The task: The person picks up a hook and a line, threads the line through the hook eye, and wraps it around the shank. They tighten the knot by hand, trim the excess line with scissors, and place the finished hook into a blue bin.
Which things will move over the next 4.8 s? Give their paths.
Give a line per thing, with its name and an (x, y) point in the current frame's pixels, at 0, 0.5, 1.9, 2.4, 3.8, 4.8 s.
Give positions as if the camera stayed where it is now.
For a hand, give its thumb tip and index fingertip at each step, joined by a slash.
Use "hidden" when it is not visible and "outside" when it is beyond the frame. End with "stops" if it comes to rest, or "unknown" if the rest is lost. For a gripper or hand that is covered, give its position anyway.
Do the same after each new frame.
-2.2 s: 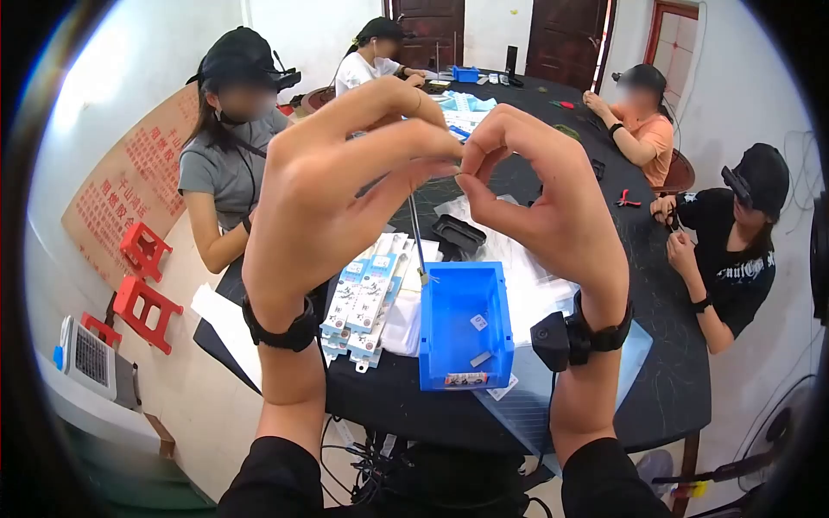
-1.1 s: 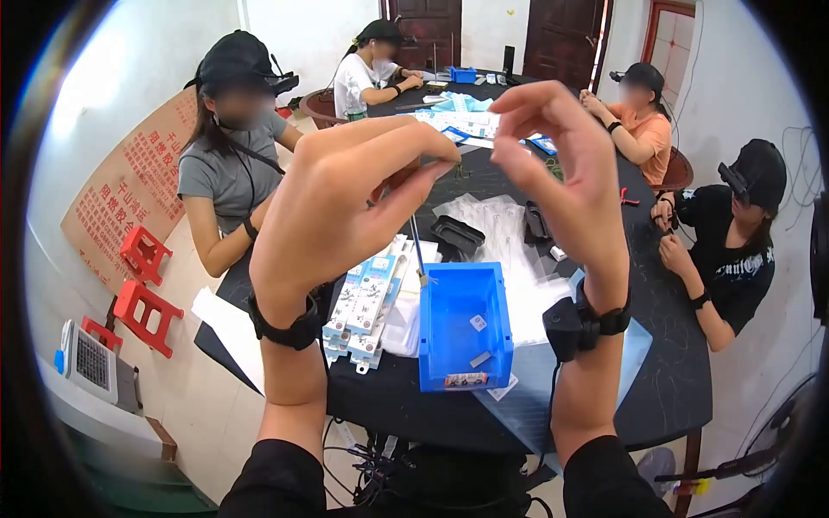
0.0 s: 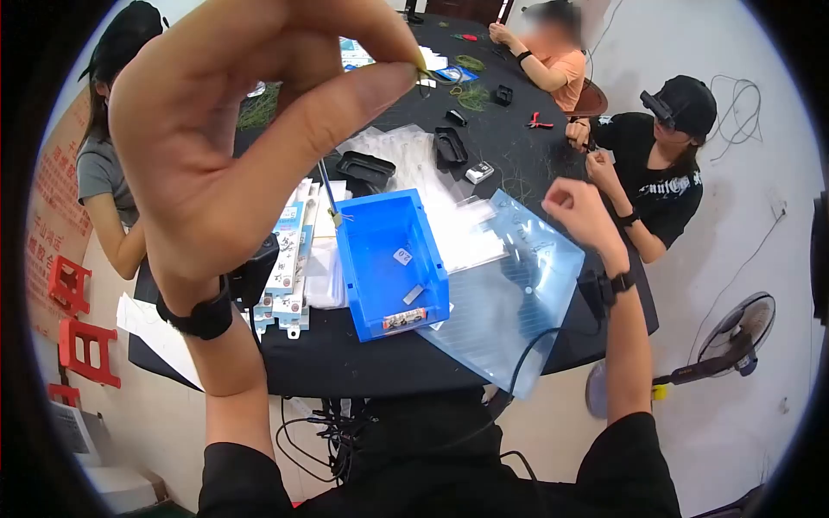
fishing hook with green line: (426, 75) outside outside outside (442, 1) (497, 37)
red-handled pliers: (538, 123) (538, 123) (538, 123) (536, 115) (568, 25) (556, 68)
left hand: (344, 94)/(367, 48) (187, 65)/outside (261, 25)/outside (177, 78)/(184, 26) (417, 1)/(421, 11) (456, 60)/(466, 41)
right hand: (547, 204)/(552, 202) (556, 292)/(548, 292) (547, 194)/(545, 189) (532, 130)/(533, 124) (598, 9)/(562, 6) (512, 41)/(521, 25)

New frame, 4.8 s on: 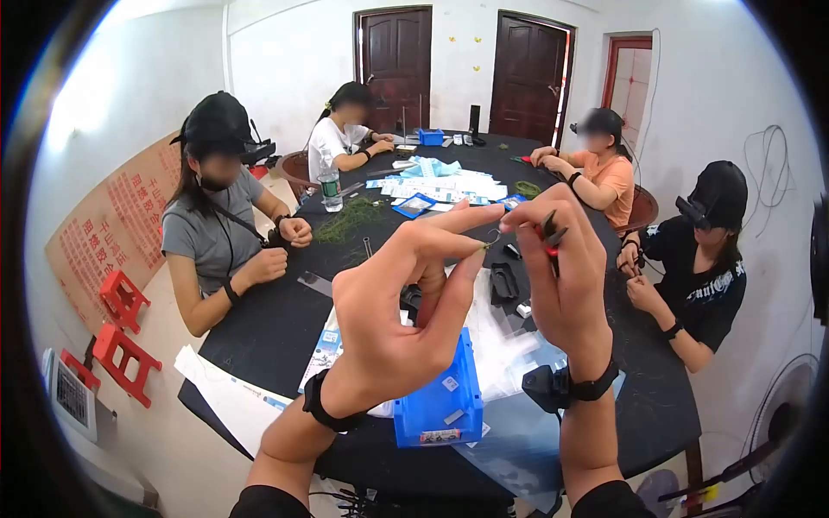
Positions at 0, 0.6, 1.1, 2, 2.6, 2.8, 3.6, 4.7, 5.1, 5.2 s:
fishing hook with green line: (491, 242) (504, 264) (509, 268) (502, 264) (501, 257) (533, 290) (487, 248) (480, 247) stops
red-handled pliers: (552, 243) (525, 267) (524, 277) (522, 272) (520, 267) (573, 230) (519, 254) (511, 259) stops
left hand: (463, 263)/(467, 251) (480, 279)/(487, 269) (485, 284)/(492, 273) (482, 276)/(490, 255) (478, 268)/(487, 256) (494, 290)/(499, 289) (465, 255)/(471, 244) (462, 261)/(465, 250) (461, 256)/(468, 245) (458, 255)/(465, 244)
right hand: (516, 226)/(519, 215) (496, 262)/(502, 245) (492, 268)/(502, 252) (495, 268)/(497, 248) (500, 266)/(498, 250) (546, 228)/(533, 235) (500, 255)/(505, 244) (486, 253)/(489, 236) (484, 256)/(480, 243) (485, 255)/(478, 243)

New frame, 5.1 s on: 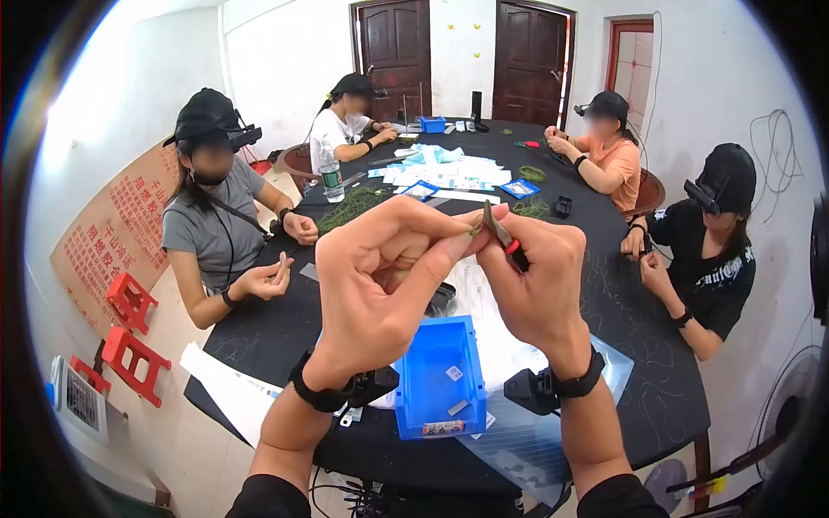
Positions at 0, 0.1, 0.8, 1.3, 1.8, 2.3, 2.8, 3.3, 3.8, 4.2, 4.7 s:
red-handled pliers: (506, 241) (506, 240) (552, 250) (543, 251) (543, 241) (492, 244) stops
right hand: (479, 239)/(475, 225) (479, 238)/(473, 225) (487, 226)/(490, 210) (481, 232)/(490, 216) (491, 230)/(509, 223) (467, 242)/(469, 224) (468, 246)/(467, 221) (464, 245)/(465, 219) (456, 238)/(469, 226) (453, 244)/(465, 237) (444, 248)/(453, 226)

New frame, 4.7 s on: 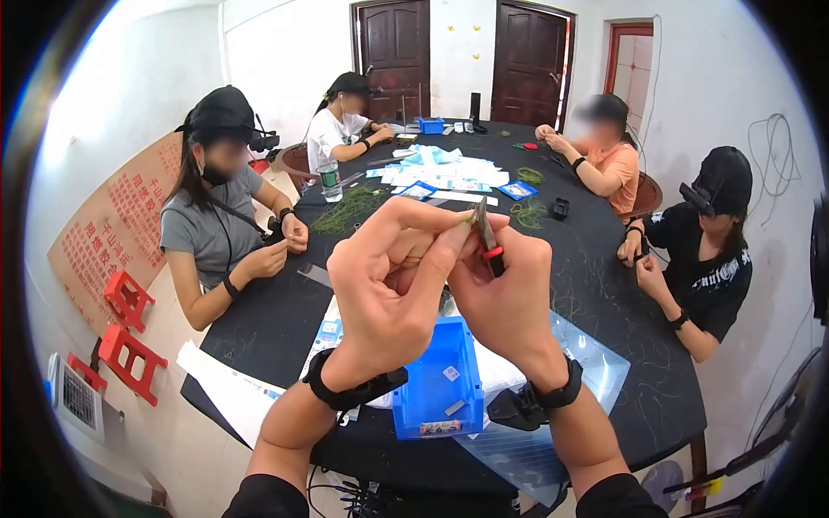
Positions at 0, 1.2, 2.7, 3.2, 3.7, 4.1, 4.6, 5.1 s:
fishing hook with green line: (471, 218) (451, 210) (477, 225) (477, 228) (476, 227) (473, 229) (466, 227) (460, 224)
red-handled pliers: (491, 246) (481, 248) (552, 241) (551, 242) (549, 262) (539, 268) (529, 235) (522, 214)
left hand: (450, 234)/(456, 221) (437, 224)/(439, 218) (453, 237)/(464, 224) (454, 238)/(464, 226) (460, 237)/(464, 229) (458, 241)/(459, 229) (453, 235)/(454, 212) (454, 235)/(458, 192)
right hand: (444, 247)/(453, 226) (445, 254)/(447, 227) (488, 238)/(504, 227) (487, 248)/(500, 230) (488, 243)/(496, 223) (485, 250)/(494, 228) (479, 232)/(491, 217) (472, 223)/(467, 223)

